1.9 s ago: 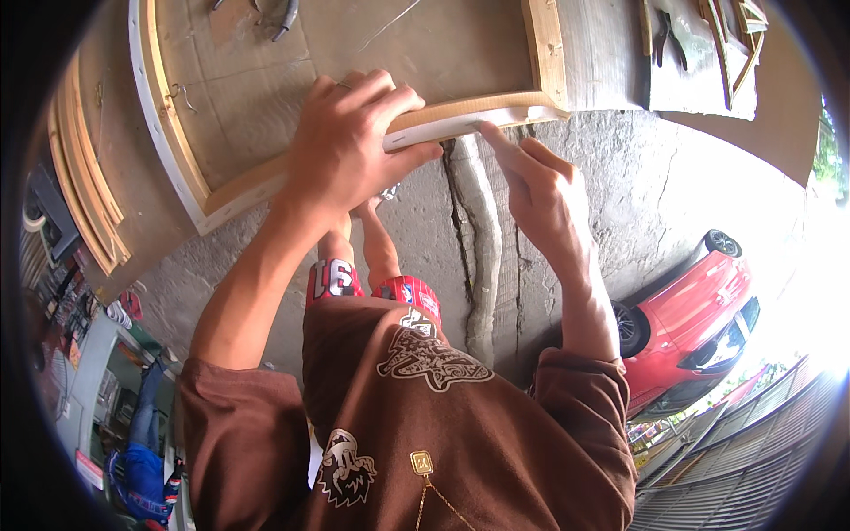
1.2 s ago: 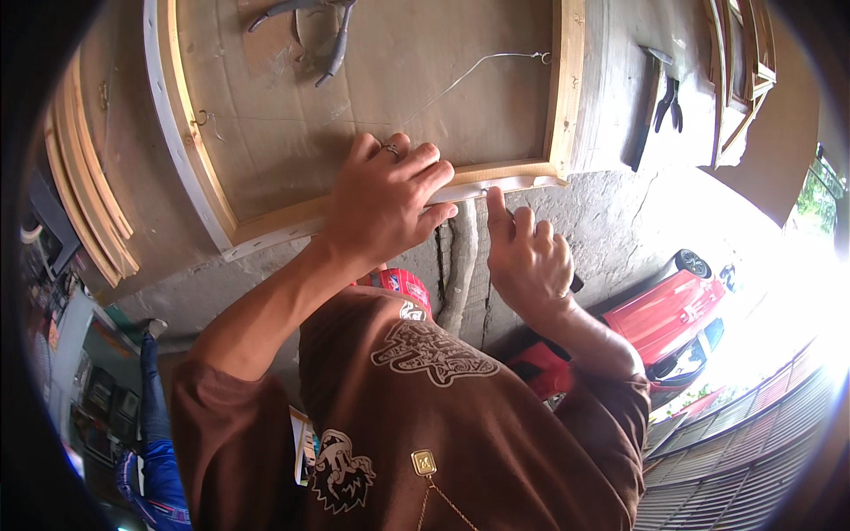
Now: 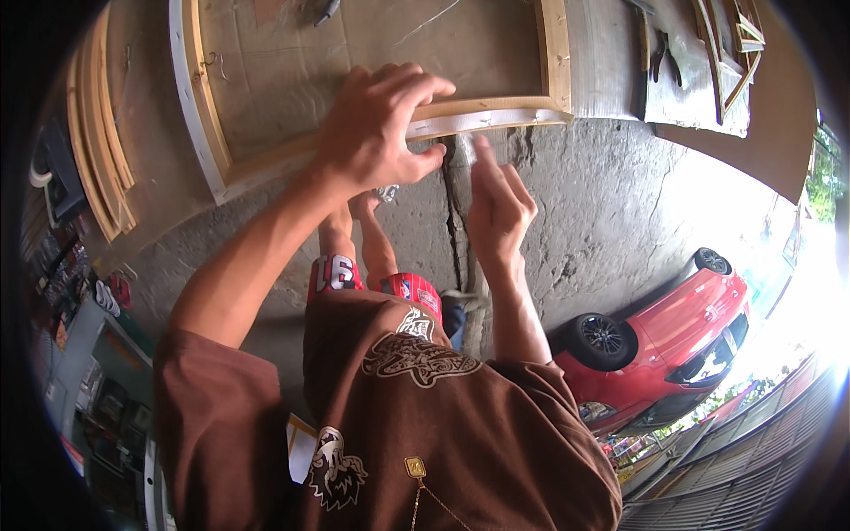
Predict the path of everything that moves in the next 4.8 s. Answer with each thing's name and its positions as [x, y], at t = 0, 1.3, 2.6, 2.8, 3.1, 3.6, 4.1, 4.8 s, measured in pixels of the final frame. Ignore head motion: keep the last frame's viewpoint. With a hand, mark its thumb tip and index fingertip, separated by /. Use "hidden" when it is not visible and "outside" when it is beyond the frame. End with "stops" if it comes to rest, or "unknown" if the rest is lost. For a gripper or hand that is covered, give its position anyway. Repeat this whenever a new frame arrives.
wooden stretcher frame with white canvas edge: [372, 60] [362, 58] [351, 67] [351, 64] [344, 57] [347, 78] [335, 81] [336, 89]
left hand: [430, 145]/[446, 93] [424, 137]/[426, 110] [347, 167]/[348, 129] [347, 166]/[344, 134] [332, 150]/[328, 128] [276, 23]/outside [280, 37]/outside [272, 30]/outside
right hand: [479, 168]/[480, 135] [444, 170]/[434, 131] [381, 209]/[372, 152] [383, 199]/[366, 150] [382, 184]/[374, 153] [350, 208]/[317, 165] [346, 213]/[323, 160] [355, 209]/[318, 170]

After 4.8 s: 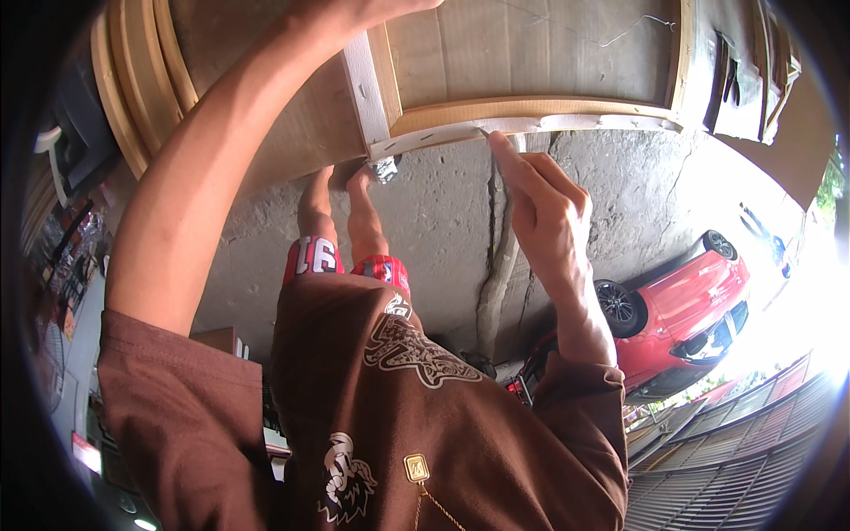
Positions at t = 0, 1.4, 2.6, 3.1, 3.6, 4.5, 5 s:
wooden stretcher frame with white canvas edge: [521, 56] [519, 58] [525, 60] [528, 67] [536, 47] [540, 53] outside
black-handled screwdriver: hidden hidden hidden hidden [465, 206] [463, 201] [460, 185]
right hand: [515, 177]/[496, 134] [485, 178]/[491, 148] [455, 167]/[448, 135] [436, 188]/[421, 141] [446, 218]/[438, 158] [464, 174]/[472, 152] [458, 149]/[497, 120]

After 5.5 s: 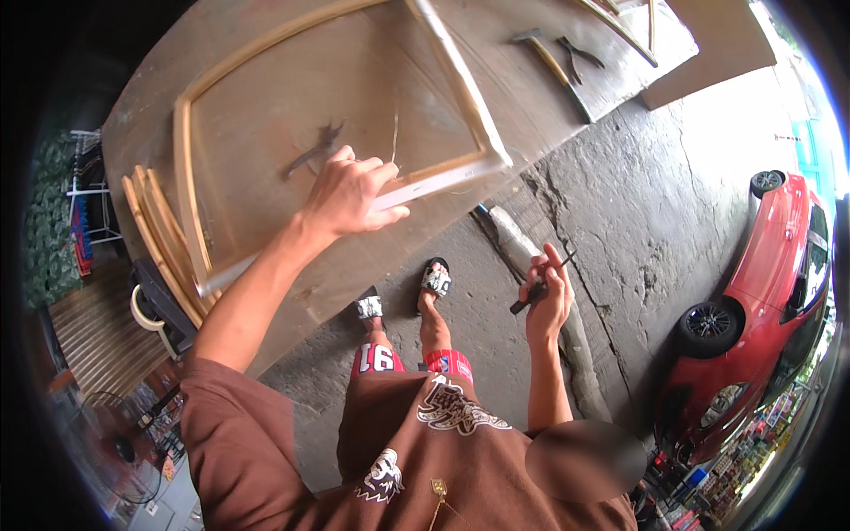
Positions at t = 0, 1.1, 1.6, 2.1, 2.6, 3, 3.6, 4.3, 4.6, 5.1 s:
wooden stretcher frame with white canvas edge: [332, 133] [377, 154] [376, 157] [377, 167] [385, 169] [372, 171] [377, 173] [379, 177] [370, 189] [367, 190]
left hand: [399, 215]/[382, 184] [504, 189]/[484, 159] [498, 192]/[488, 161] [497, 189]/[487, 160] [496, 178]/[483, 160] [498, 182]/[484, 164] [495, 184]/[486, 162] [485, 157]/[478, 144] [450, 198]/[439, 177] [459, 205]/[447, 190]
right hand: [546, 267]/[548, 244] [558, 193]/[534, 167] [540, 199]/[528, 168] [532, 196]/[528, 172] [531, 204]/[513, 176] [542, 197]/[518, 181] [522, 208]/[508, 176] [519, 211]/[509, 184] [498, 219]/[476, 193] [508, 223]/[485, 194]

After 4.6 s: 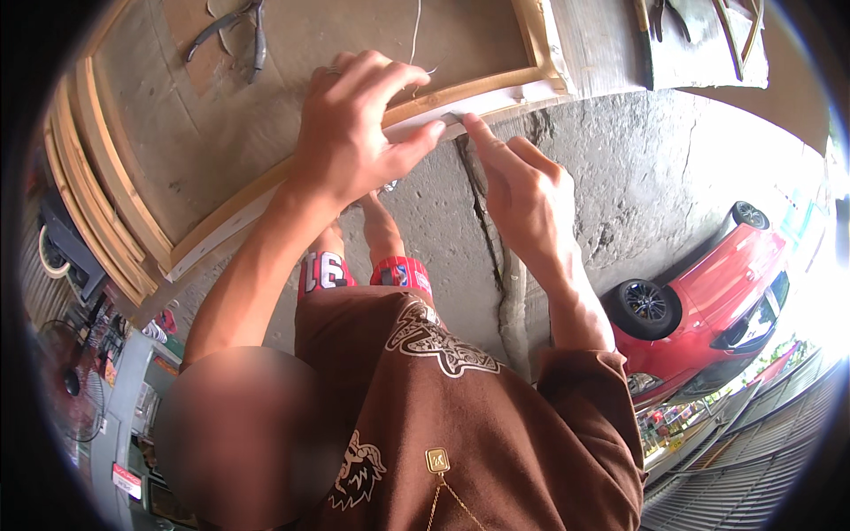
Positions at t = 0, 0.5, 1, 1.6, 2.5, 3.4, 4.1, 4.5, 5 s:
wooden stretcher frame with white canvas edge: [305, 80] [304, 78] [304, 76] [296, 80] [282, 101] [267, 103] [271, 108] [258, 116] [260, 115]
left hand: [428, 114]/[420, 79] [439, 127]/[428, 100] [437, 127]/[429, 99] [437, 122]/[429, 96] [361, 155]/[342, 133] [371, 156]/[353, 139] [371, 137]/[347, 135] [308, 162]/[302, 136] [313, 191]/[295, 165]
right hand: [489, 161]/[471, 117] [503, 176]/[482, 121] [484, 169]/[466, 118] [475, 153]/[464, 115] [423, 200]/[397, 150] [423, 191]/[408, 145] [419, 175]/[404, 139] [372, 204]/[350, 168] [361, 214]/[353, 178]

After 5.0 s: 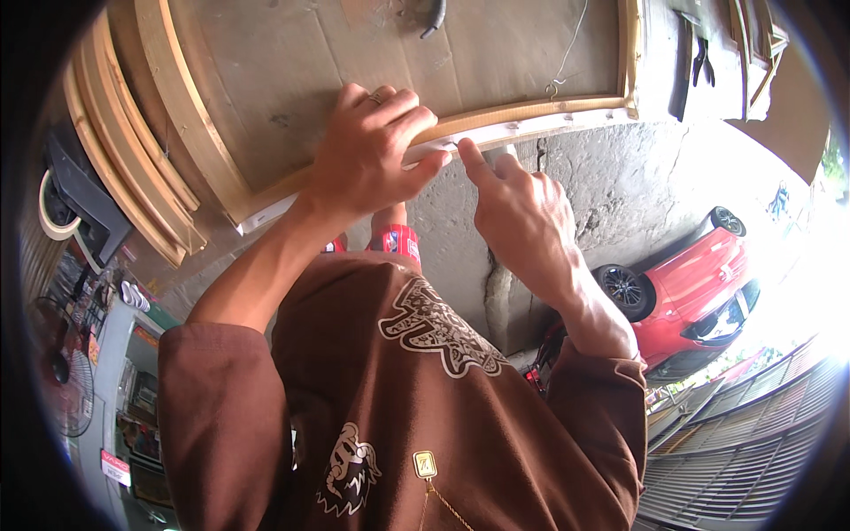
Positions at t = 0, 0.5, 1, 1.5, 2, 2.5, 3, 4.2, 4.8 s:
wooden stretcher frame with white canvas edge: [392, 69] [394, 70] [389, 76] [390, 75] [390, 85] [384, 83] [381, 76] [332, 97] [337, 99]
left hand: [439, 154]/[425, 126] [447, 160]/[435, 129] [446, 155]/[434, 133] [441, 142]/[427, 126] [378, 153]/[372, 124] [375, 176]/[362, 144] [378, 180]/[365, 149] [291, 114]/[274, 92] [280, 113]/[263, 98]
right hand: [485, 182]/[476, 150] [513, 177]/[474, 145] [506, 175]/[469, 138] [470, 161]/[462, 137] [434, 191]/[415, 157] [431, 206]/[402, 165] [425, 200]/[398, 163] [375, 228]/[347, 184] [362, 204]/[337, 181]

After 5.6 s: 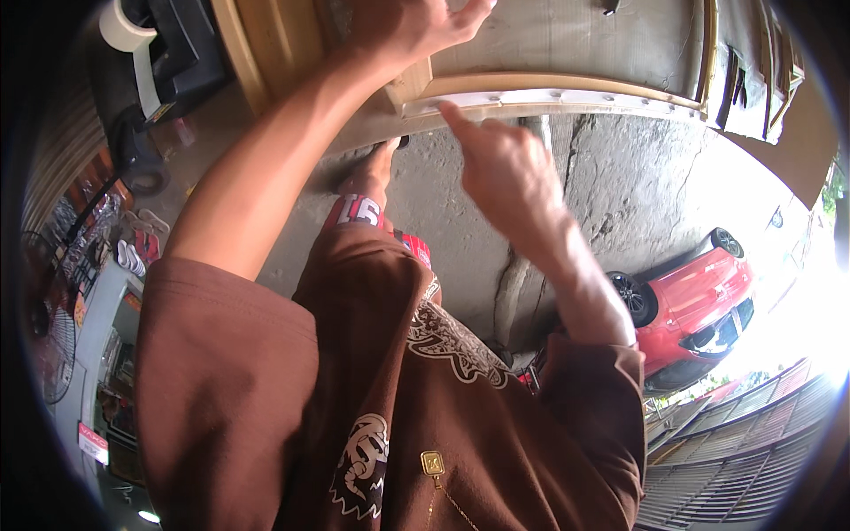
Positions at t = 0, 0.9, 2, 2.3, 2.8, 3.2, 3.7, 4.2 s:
wooden stretcher frame with white canvas edge: [545, 46] [555, 9] outside outside outside outside outside outside
gray-handled pliers: [611, 7] [611, 7] [572, 30] [461, 131] [446, 126] [443, 114] [450, 118] [496, 114]
left hand: outside [495, 14]/outside [455, 18]/[436, 6] [412, 102]/[405, 95] [404, 90]/[397, 92] [408, 88]/[402, 90] [420, 78]/[407, 76] [445, 96]/[441, 82]
right hand: [474, 145]/[448, 107] [454, 155]/[462, 124] [606, 54]/[579, 48] [472, 137]/[452, 157] [452, 133]/[444, 156] [456, 122]/[452, 147] [451, 132]/[465, 145] [499, 131]/[508, 141]

